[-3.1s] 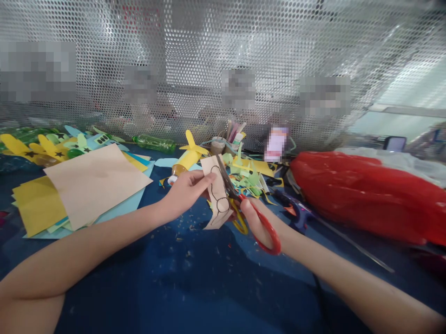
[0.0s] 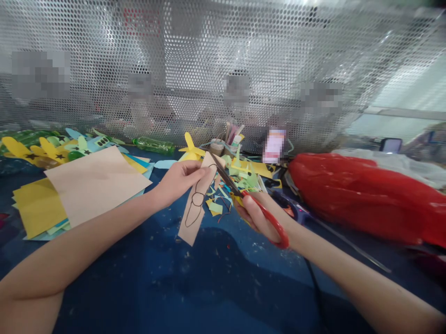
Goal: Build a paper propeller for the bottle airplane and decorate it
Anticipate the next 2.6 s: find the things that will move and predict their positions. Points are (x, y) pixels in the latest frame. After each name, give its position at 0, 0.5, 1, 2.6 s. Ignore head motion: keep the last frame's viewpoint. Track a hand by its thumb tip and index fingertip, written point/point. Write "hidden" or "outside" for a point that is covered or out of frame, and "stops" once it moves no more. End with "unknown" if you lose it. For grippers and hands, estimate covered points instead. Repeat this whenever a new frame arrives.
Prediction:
scissors with red and yellow handles: (244, 197) (242, 196) hidden (235, 206)
beige paper strip with propeller outline: (197, 199) (186, 185) (198, 170) (180, 161)
left hand: (212, 168)/(210, 179) (212, 165)/(207, 170) (210, 172)/(201, 174) (203, 163)/(200, 165)

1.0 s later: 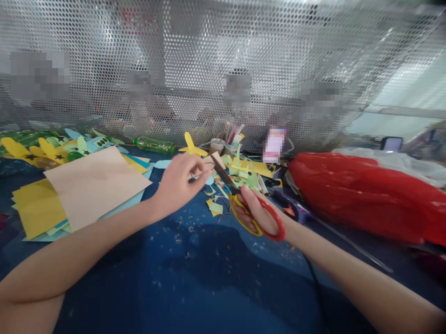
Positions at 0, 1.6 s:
beige paper strip with propeller outline: (198, 170) (180, 161)
left hand: (210, 172)/(201, 174) (203, 163)/(200, 165)

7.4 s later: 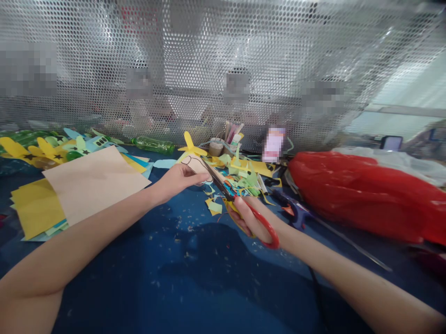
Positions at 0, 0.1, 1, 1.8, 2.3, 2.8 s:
left hand: (212, 177)/(210, 179) (210, 172)/(208, 170) (210, 174)/(208, 169) (206, 174)/(206, 169) (207, 174)/(204, 167) (207, 174)/(203, 165)
right hand: (231, 194)/(243, 219) (231, 193)/(243, 218) (230, 196)/(227, 224) (231, 195)/(239, 221) unknown

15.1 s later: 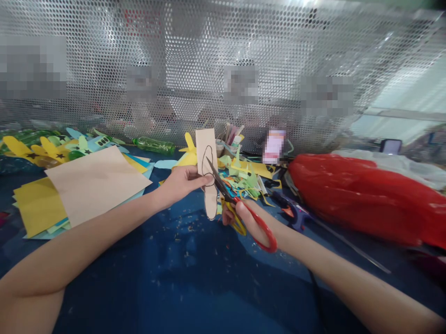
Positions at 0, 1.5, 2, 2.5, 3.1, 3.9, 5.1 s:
beige paper strip with propeller outline: (208, 173) (211, 176) (211, 176) (210, 176) (210, 177) (210, 176) (216, 186)
left hand: (214, 179)/(213, 181) (212, 179)/(211, 190) (213, 180)/(211, 191) (213, 180)/(211, 191) (212, 174)/(212, 189) (208, 169)/(209, 170) (214, 179)/(213, 179)

